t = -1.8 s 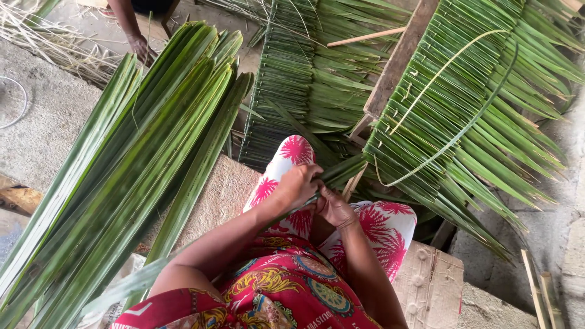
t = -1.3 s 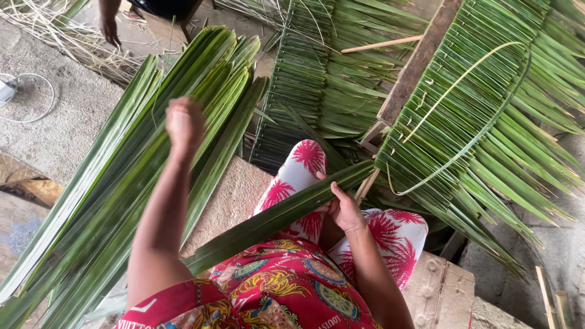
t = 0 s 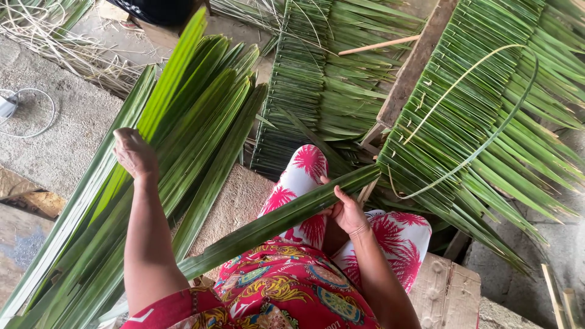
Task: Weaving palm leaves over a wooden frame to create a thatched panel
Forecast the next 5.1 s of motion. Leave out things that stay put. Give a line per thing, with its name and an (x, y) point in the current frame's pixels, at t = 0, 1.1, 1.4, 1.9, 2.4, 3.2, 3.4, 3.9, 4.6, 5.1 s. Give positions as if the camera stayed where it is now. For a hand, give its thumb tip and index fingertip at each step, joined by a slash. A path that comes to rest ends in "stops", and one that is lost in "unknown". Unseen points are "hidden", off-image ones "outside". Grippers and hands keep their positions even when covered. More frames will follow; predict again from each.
dark green palm leaf: (270, 224) (271, 223) (271, 222) (271, 221) (271, 220) (266, 219) (275, 204) (288, 190) (287, 198) (287, 197)
bright green palm leaf: (146, 123) (161, 135) (159, 135) (158, 135) (160, 136) (144, 98) (202, 133) (253, 187) (268, 184) (268, 185)
left hand: (136, 130)/(134, 133) (151, 132)/(151, 126) (152, 133)/(154, 125) (154, 131)/(160, 125) (161, 136)/(161, 131) (141, 94)/(152, 75) (224, 130)/(230, 124) (272, 187)/(286, 181) (267, 194)/(275, 188) (264, 194)/(270, 188)

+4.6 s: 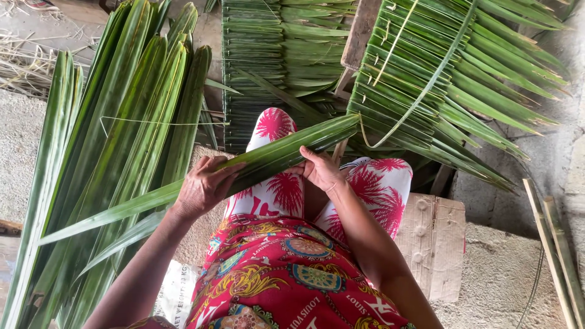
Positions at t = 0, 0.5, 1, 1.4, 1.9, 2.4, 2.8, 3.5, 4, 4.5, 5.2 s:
dark green palm leaf: (261, 172) (260, 171) (259, 168) (254, 105) (291, 124) (292, 124) (291, 122) (300, 123) (298, 121) (386, 152) (390, 151)
bright green palm leaf: (224, 169) (221, 172) (218, 166) (252, 87) (291, 112) (295, 117) (294, 116) (304, 116) (301, 114) (388, 149) (393, 147)
left hand: (236, 174)/(244, 165) (233, 174)/(238, 167) (235, 167)/(239, 161) (318, 123)/(323, 102) (337, 149)/(344, 125) (340, 148)/(347, 130) (335, 147)/(344, 130) (355, 150)/(365, 132) (352, 135)/(355, 124) (368, 133)/(343, 138) (356, 124)/(349, 126)
right hand: (300, 148)/(297, 144) (302, 144)/(298, 144) (302, 143)/(300, 143) (366, 134)/(358, 136) (377, 143)/(370, 151) (381, 145)/(375, 154) (351, 138)/(350, 151) (360, 138)/(361, 146) (366, 142)/(366, 148) (365, 141)/(368, 149) (386, 135)/(355, 149)

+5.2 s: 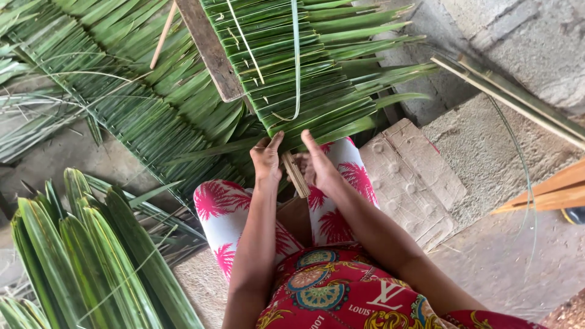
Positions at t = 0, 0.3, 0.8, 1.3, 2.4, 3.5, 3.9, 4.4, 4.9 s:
dark green palm leaf: (320, 133) (310, 134) (311, 140) (307, 134) (309, 130) (328, 128) (326, 127) (318, 129) (316, 129)
bright green palm leaf: (320, 129) (311, 130) (311, 135) (308, 131) (310, 125) (329, 124) (326, 122) (318, 124) (315, 126)
thin stitching strip: (296, 41) (296, 41) (296, 41) (296, 41) (296, 41) (296, 41) (296, 41) (256, 17) (266, 60)
left hand: (280, 134)/(277, 140) (282, 135)/(277, 139) (278, 131)/(285, 137) (268, 132)/(277, 147) (275, 132)/(278, 149) (282, 129)/(285, 139) (264, 123)/(268, 133) (259, 85)/(259, 86) (262, 107)/(263, 111)
right hand: (303, 131)/(295, 155) (321, 113)/(324, 132) (327, 122)/(330, 134) (331, 122)/(332, 134) (324, 110)/(331, 126) (300, 121)/(306, 136) (294, 122)/(304, 135) (281, 122)/(294, 136) (281, 122)/(292, 136)

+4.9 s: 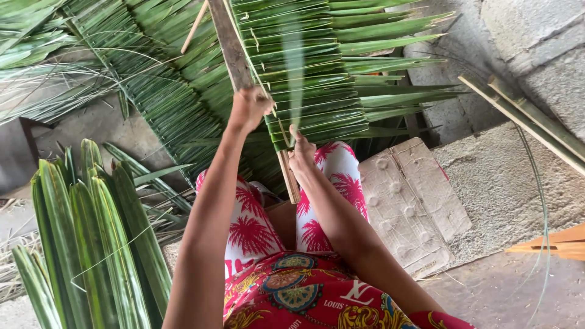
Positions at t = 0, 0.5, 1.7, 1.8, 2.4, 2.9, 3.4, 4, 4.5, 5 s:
thin stitching strip: (249, 64) (248, 75) (255, 28) (241, 21) (283, 74) (258, 104) (276, 92) (274, 92) (259, 82) (262, 100)
left hand: (271, 105)/(272, 109) (283, 118)/(282, 117) (278, 144)/(279, 136) (287, 139)/(291, 134) (299, 169)/(289, 154) (281, 155)/(281, 151) (285, 148)/(288, 147) (288, 147)/(291, 150) (287, 145)/(290, 147) (294, 148)/(297, 150)

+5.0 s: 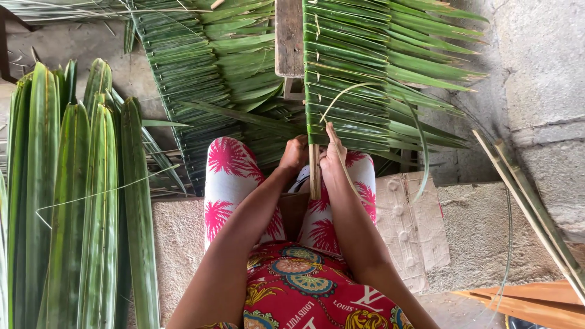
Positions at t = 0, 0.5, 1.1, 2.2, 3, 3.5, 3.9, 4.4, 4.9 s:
thin stitching strip: (393, 90) (345, 91) (322, 106) hidden (310, 61) (326, 41) (342, 37) (350, 17) (387, 11)
left hand: (314, 144)/(316, 147) (311, 135)/(308, 133) (301, 104)/(304, 103) unknown
right hand: (325, 119)/(328, 135) (318, 123)/(320, 139) (315, 119)/(315, 137) (317, 119)/(318, 137) (319, 122)/(318, 139) (321, 118)/(322, 136) (315, 126)/(311, 139) (319, 118)/(324, 138) (321, 122)/(326, 143)

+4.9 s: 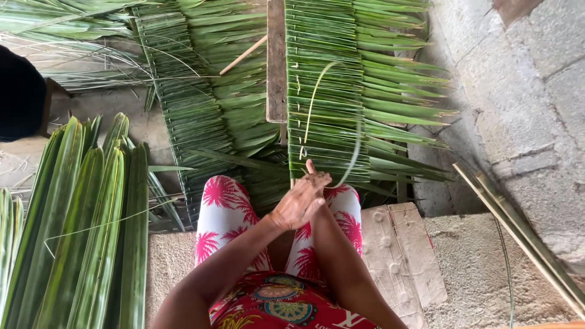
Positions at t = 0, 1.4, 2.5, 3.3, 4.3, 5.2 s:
dark green palm leaf: (334, 176) (335, 176) (329, 178) (339, 169) (343, 168) (346, 166)
bright green palm leaf: (334, 173) (334, 173) (328, 174) (338, 165) (342, 165) (344, 163)
thin stitching strip: (340, 64) (380, 101) (388, 65) (374, 38) (393, 52) (385, 43)
left hand: (321, 199)/(330, 179) (325, 203)/(323, 200) (318, 213)/(316, 214) (285, 188)/(284, 179) (299, 185)/(310, 198) (302, 183)/(307, 198)
right hand: (310, 157)/(319, 178) (307, 161)/(314, 174) (300, 157)/(307, 171) (313, 158)/(300, 170) (317, 155)/(310, 168) (319, 154)/(314, 170)

